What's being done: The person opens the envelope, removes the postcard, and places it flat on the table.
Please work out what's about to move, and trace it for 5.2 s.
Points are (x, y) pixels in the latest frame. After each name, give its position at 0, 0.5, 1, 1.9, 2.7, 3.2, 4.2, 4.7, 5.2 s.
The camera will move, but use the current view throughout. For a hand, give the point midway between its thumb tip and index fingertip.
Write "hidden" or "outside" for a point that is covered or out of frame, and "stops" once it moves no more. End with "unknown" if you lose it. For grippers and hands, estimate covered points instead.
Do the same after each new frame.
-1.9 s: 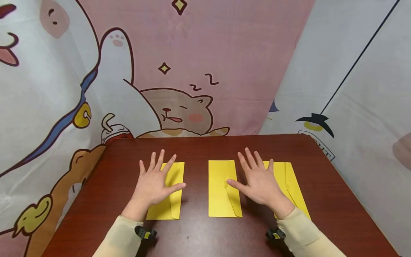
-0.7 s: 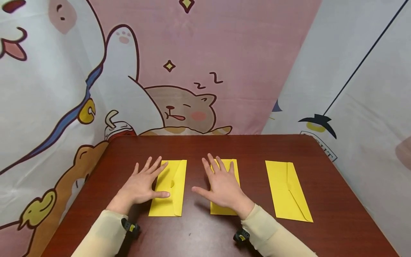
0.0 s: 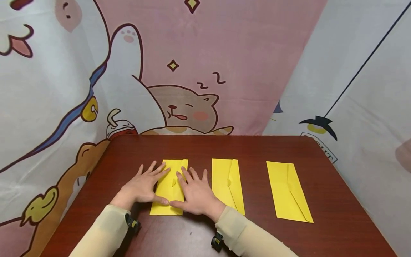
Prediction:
right hand: (178, 187) (177, 190) (177, 191) (189, 187) (192, 187) (192, 189) unknown

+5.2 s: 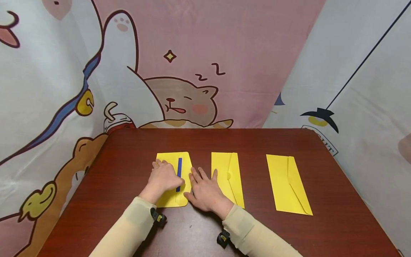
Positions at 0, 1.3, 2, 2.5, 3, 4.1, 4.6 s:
right hand: (191, 184) (183, 172) (185, 176) (189, 178) (194, 179) (197, 175) (199, 175)

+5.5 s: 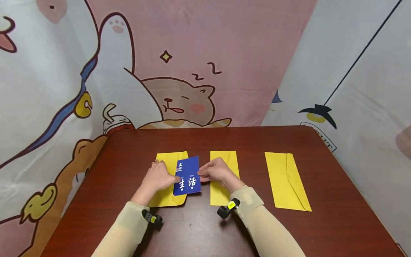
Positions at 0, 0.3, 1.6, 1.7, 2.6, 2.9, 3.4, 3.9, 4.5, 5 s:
blue postcard with white characters: (187, 176) (191, 174) (205, 172) (204, 172) (195, 178) (194, 178) (198, 178) (201, 183) stops
left hand: (174, 170) (174, 170) (173, 170) (173, 170) (171, 170) (170, 171) (170, 171) (186, 164) (220, 172) unknown
right hand: (202, 173) (207, 171) (221, 168) (220, 168) (209, 174) (208, 175) (212, 173) (230, 163) (231, 172) (231, 178)

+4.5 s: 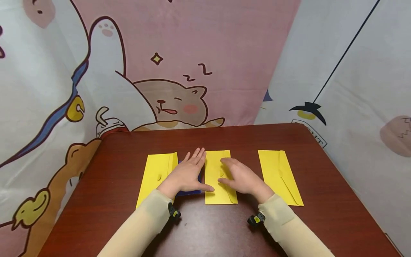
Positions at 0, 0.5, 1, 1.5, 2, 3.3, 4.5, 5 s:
right hand: (224, 170) (225, 176) (227, 177) (228, 177) (231, 174) (241, 170) (241, 171) (239, 173)

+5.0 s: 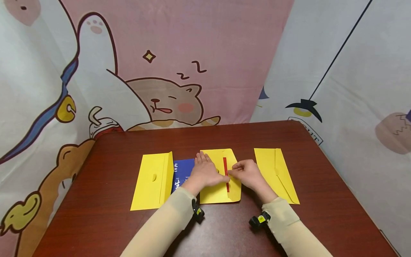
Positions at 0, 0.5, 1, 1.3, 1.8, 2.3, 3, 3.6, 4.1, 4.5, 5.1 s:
red postcard with white characters: (227, 174) (227, 174) (230, 174) (231, 175) (233, 173) (235, 173) (239, 173) (250, 171) (258, 170) (253, 172) (248, 173)
right hand: (235, 172) (235, 173) (240, 173) (242, 172) (244, 170) (247, 169) (252, 169) (262, 168) (269, 167) (265, 168) (258, 170)

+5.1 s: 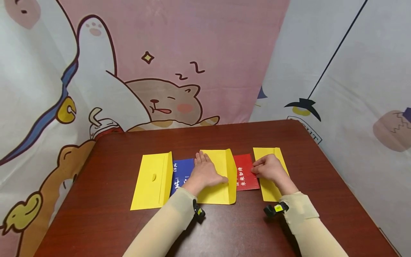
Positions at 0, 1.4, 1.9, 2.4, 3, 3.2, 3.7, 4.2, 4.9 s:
left hand: (221, 166) (250, 164) (273, 171) stops
right hand: (257, 170) (280, 164) (285, 168) (284, 171) (290, 167) (295, 166) (302, 167) (299, 170) (299, 168)

